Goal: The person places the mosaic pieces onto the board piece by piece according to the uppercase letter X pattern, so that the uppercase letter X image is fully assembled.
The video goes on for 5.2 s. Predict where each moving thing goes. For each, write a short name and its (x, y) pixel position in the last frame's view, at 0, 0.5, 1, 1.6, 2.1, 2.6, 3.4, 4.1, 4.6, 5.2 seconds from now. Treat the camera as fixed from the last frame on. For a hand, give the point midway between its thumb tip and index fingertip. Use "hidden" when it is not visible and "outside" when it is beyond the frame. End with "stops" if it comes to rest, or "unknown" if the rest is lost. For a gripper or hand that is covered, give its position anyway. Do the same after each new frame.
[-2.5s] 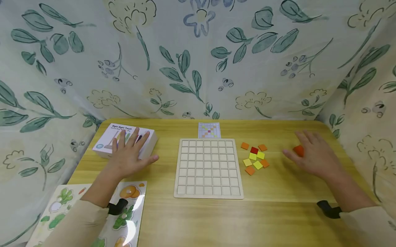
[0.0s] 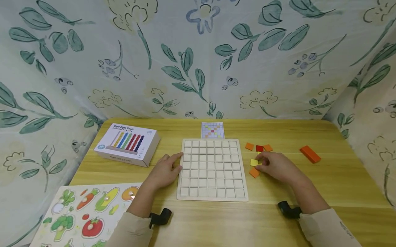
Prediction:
yellow square tile: (254, 163) (235, 157) (207, 152) (195, 149) stops
right hand: (259, 166) (241, 160) (211, 155) (200, 151) (199, 151) (200, 151) (228, 145) (257, 147) (257, 148) (254, 149)

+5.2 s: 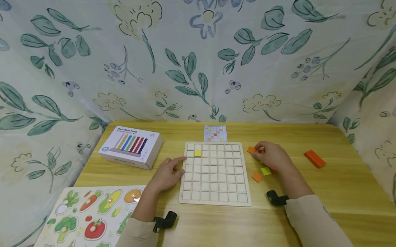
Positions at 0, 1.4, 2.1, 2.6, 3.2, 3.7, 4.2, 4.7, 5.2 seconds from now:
orange square tile: (251, 150) (229, 154) stops
yellow square tile: (264, 159) (264, 159) (264, 159) (264, 159) (264, 159) (264, 159) (263, 160) (263, 160) (250, 159)
right hand: (257, 153) (234, 155) (235, 155) (250, 153) (271, 159) (270, 161) (269, 163) (269, 163) (256, 162)

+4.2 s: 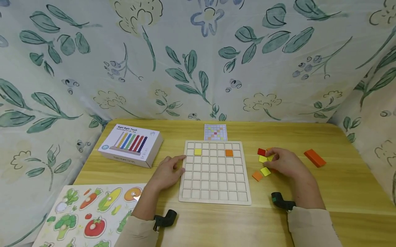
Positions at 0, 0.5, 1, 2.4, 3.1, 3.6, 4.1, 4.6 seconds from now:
yellow square tile: (263, 159) (263, 159) (250, 158) (211, 161) (205, 159) stops
right hand: (269, 162) (269, 162) (256, 161) (216, 163) (209, 161) (213, 160) (231, 155) (260, 149)

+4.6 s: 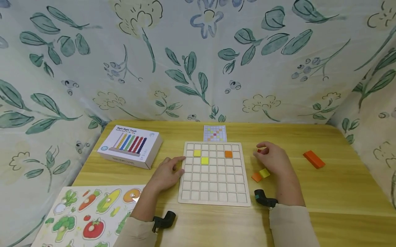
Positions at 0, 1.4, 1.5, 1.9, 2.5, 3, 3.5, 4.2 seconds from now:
orange square tile: hidden (271, 152) (271, 151) (268, 149) (254, 149) (235, 154) (222, 160) (221, 161)
right hand: (259, 151) (278, 154) (278, 154) (274, 151) (258, 151) (239, 155) (227, 161) (226, 162)

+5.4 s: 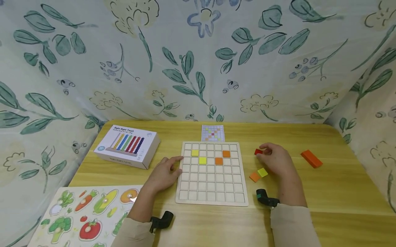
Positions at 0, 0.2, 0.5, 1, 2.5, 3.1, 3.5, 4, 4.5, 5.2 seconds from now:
red square tile: (259, 152) (259, 152) (258, 152) (258, 152) (226, 157) (216, 165) (212, 169) stops
right hand: (261, 152) (263, 153) (263, 154) (265, 154) (230, 159) (220, 168) (217, 171) (217, 171) (228, 163) (264, 158)

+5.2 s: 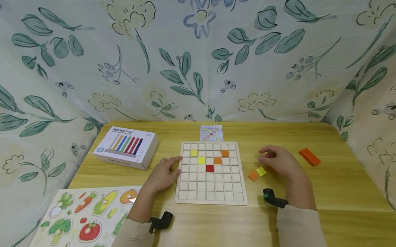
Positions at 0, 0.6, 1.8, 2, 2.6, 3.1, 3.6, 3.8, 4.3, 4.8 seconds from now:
orange square tile: (272, 168) (272, 168) (271, 167) (267, 166) (254, 164) (238, 164) (223, 169) (215, 174) (204, 178) (202, 176)
right hand: (262, 157) (278, 168) (277, 169) (272, 169) (259, 167) (244, 167) (228, 173) (221, 177) (210, 181) (206, 179)

